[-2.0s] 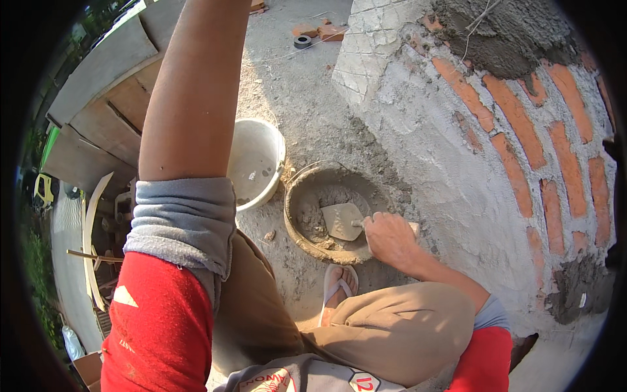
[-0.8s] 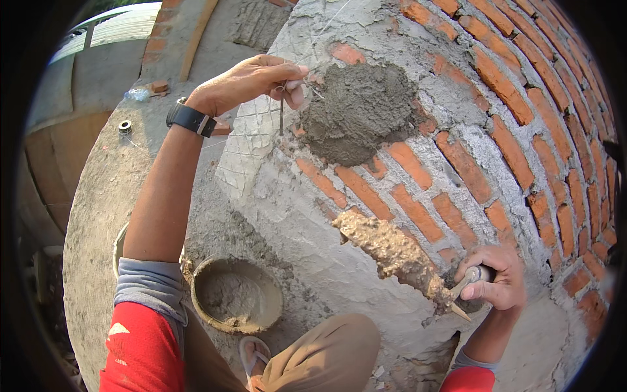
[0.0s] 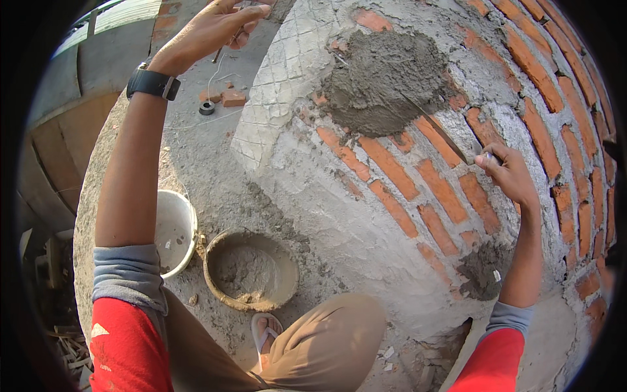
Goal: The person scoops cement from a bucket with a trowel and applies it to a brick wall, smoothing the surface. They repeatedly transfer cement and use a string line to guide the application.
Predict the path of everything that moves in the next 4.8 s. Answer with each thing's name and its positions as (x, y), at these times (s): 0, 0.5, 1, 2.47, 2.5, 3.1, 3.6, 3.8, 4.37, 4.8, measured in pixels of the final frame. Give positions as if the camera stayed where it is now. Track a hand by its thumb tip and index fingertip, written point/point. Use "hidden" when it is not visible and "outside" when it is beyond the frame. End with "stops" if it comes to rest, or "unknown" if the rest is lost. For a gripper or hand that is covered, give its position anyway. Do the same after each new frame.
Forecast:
steel trowel with wooden handle: (453, 145) (487, 138) (458, 144) (287, 239) (284, 237) (252, 223) (192, 207) (197, 198) (197, 208) (200, 219)
white plastic bucket: (168, 233) (168, 233) (168, 233) (163, 238) (165, 240) (139, 220) (136, 217) (139, 218) (151, 222) (169, 230)
white string line with nail weight: (225, 39) (221, 32) (213, 19) (303, 125) stops
left hand: (267, 10)/(271, 6) (237, 30)/(242, 13) (217, 53)/(223, 32) (151, 208)/(147, 196) (151, 220)/(150, 207) (113, 218)/(113, 194) (112, 216)/(110, 189) (114, 215)/(110, 188) (124, 219)/(123, 191) (149, 226)/(145, 197)
right hand: (478, 159)/(484, 164) (509, 170)/(518, 175) (460, 167)/(450, 178) (306, 268)/(314, 273) (305, 266)/(312, 271) (282, 247)/(285, 240) (226, 221)/(225, 210) (230, 212)/(229, 204) (219, 219)/(218, 213) (209, 232)/(213, 226)

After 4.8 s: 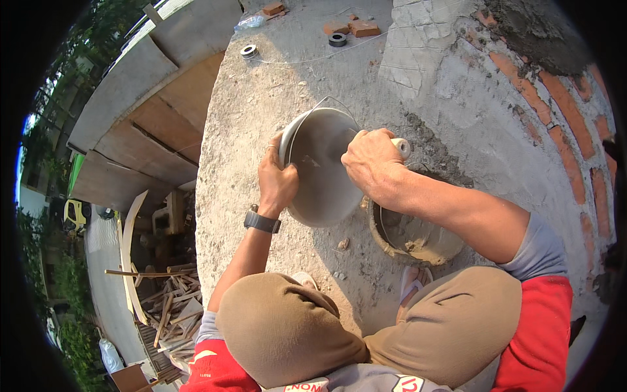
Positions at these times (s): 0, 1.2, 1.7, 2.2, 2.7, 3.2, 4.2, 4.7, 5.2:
steel trowel with wooden handle: (361, 152) (420, 110) (382, 124) (417, 107) (474, 146) (569, 171) (424, 151) (347, 156) (355, 96)
white plastic bucket: (321, 167) (388, 63) (385, 71) (368, 85) (337, 148) (338, 162) (338, 162) (338, 162) (315, 96)
left hand: (291, 165)/(284, 133) (338, 43)/(345, 1) (346, 51)/(339, 15) (331, 51)/(314, 41) (305, 132)/(298, 131) unknown
right hand: (372, 168)/(377, 161) (456, 118)/(459, 118) (412, 138)/(414, 134) (454, 146)/(465, 149) (506, 180)/(513, 184) (592, 207)/(596, 204) (493, 162)/(495, 150) (353, 161)/(359, 157) (369, 106)/(375, 101)

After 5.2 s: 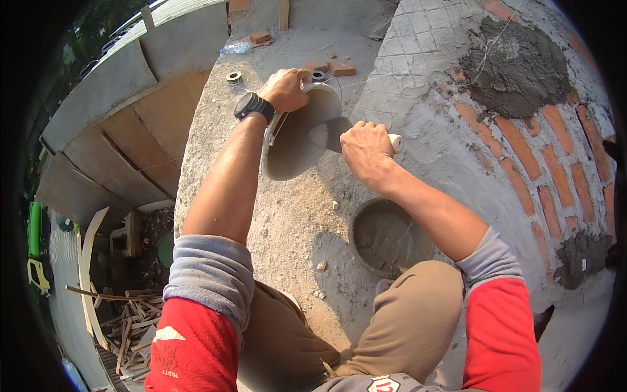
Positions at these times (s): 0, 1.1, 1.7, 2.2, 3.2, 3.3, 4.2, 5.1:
steel trowel with wooden handle: (343, 136) (394, 155) (457, 203) (412, 146) (355, 157) (365, 156) (401, 174) (478, 249)
white plastic bucket: (302, 131) (372, 117) (328, 112) (357, 111) (368, 121) (363, 122) (358, 159) (317, 197)
left hand: (302, 98)/(304, 85) (350, 68)/(343, 65) (309, 71)/(304, 64) (338, 55)/(336, 45) (339, 73)/(336, 68) (335, 76)/(332, 72) (352, 113)/(348, 109) (292, 135)/(293, 130)
right hand: (354, 146)/(359, 142) (418, 180)/(427, 184) (495, 203)/(496, 215) (435, 165)/(441, 159) (370, 167)/(377, 167) (389, 170)/(393, 173) (423, 191)/(431, 193) (529, 283)/(541, 252)

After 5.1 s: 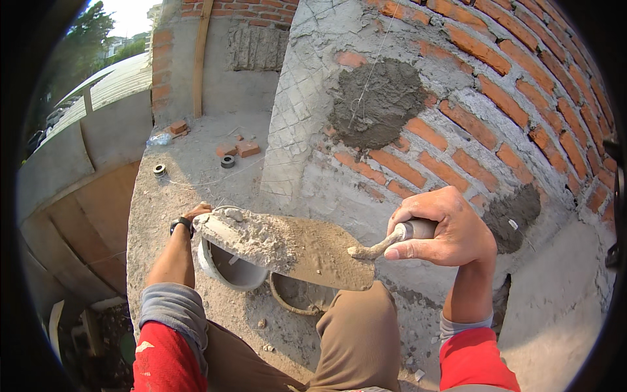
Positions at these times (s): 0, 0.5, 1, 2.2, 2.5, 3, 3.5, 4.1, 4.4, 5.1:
steel trowel with wooden handle: (325, 251) (382, 226) (405, 219) (389, 210) (375, 146) (358, 201) (261, 247) (245, 245) (242, 253) (270, 242)
white plastic bucket: (233, 261) (298, 210) (298, 210) (298, 210) (298, 210) (298, 210) (219, 249) (240, 215) (242, 215) (231, 254)
white string line with nail weight: (360, 102) (360, 102) (335, 93) (332, 86) (350, 98) (382, 122) stops
left hand: (211, 217)/(211, 213) (237, 130)/(227, 124) (333, 76)/(323, 77) (309, 64)/(293, 67) (205, 64)/(195, 70) (188, 199)/(178, 204) (210, 258)/(205, 240) (196, 233)/(192, 203) (213, 221)/(203, 202) (204, 251)/(201, 244)
right hand: (389, 260)/(395, 234) (423, 241)/(435, 226) (441, 233)/(451, 221) (434, 224)/(440, 209) (397, 158)/(405, 173) (389, 211)/(399, 205) (277, 248)/(280, 245) (254, 248)/(259, 248) (253, 258)/(263, 258) (296, 246)/(307, 246)

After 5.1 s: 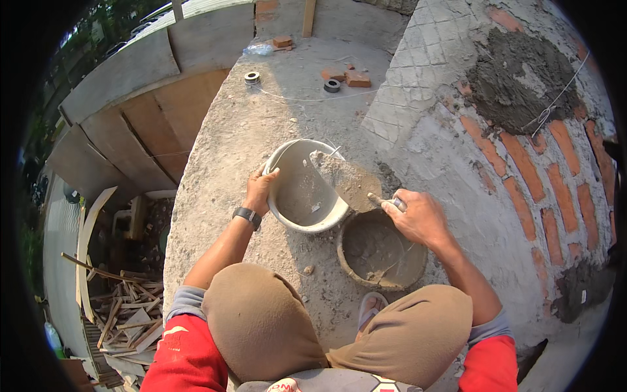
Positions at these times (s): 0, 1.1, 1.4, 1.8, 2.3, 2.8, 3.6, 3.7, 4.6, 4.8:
steel trowel with wooden handle: (359, 188) (396, 206) (481, 218) (506, 259) (588, 203) (509, 139) (519, 164) (518, 156) (542, 169) (530, 154)
white string line with nail weight: (545, 114) (545, 114) (545, 114) (472, 33) outside outside outside outside outside outside
left hand: (277, 171)/(276, 163) (327, 92)/(320, 92) (504, 36)/(477, 13) outside outside outside outside outside outside outside
right hand: (388, 205)/(399, 209) (427, 227)/(442, 228) (501, 247)/(512, 247) (545, 293)/(552, 275) (597, 229)/(595, 247) (525, 159)/(531, 177) (539, 180)/(544, 197) (538, 180)/(544, 197) (553, 199)/(560, 210) (548, 196)/(548, 205)

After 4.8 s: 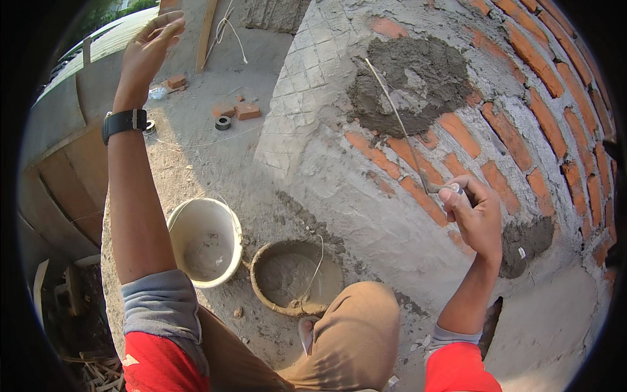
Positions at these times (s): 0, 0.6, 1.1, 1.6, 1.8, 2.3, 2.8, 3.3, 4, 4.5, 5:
steel trowel with wooden handle: (415, 159) (418, 210) (391, 254) (318, 270) (322, 268) (321, 276) (342, 275) (405, 223) (507, 147) (406, 126) (426, 117)
white string line with nail weight: (223, 24) (223, 24) (223, 24) (223, 24) (223, 24) (223, 24) (223, 24) (223, 24) (223, 24) (223, 24) (334, 54)
left hand: (180, 20)/(181, 15) (250, 16)/(251, 20) (362, 112)/(338, 105) (347, 205)/(339, 192) (294, 246)/(297, 239) (294, 198)/(293, 190) (325, 68)/(317, 66) (359, 1)/outside (245, 4)/(237, 5) (343, 92)/(342, 82) (344, 86)/(345, 78)
right hand: (442, 193)/(446, 199) (428, 236)/(429, 245) (409, 270)/(416, 271) (333, 278)/(336, 271) (342, 281)/(346, 274) (338, 280)/(342, 273) (361, 289)/(369, 287) (424, 247)/(435, 247) (513, 161)/(511, 176) (424, 142)/(434, 155) (445, 134)/(452, 149)

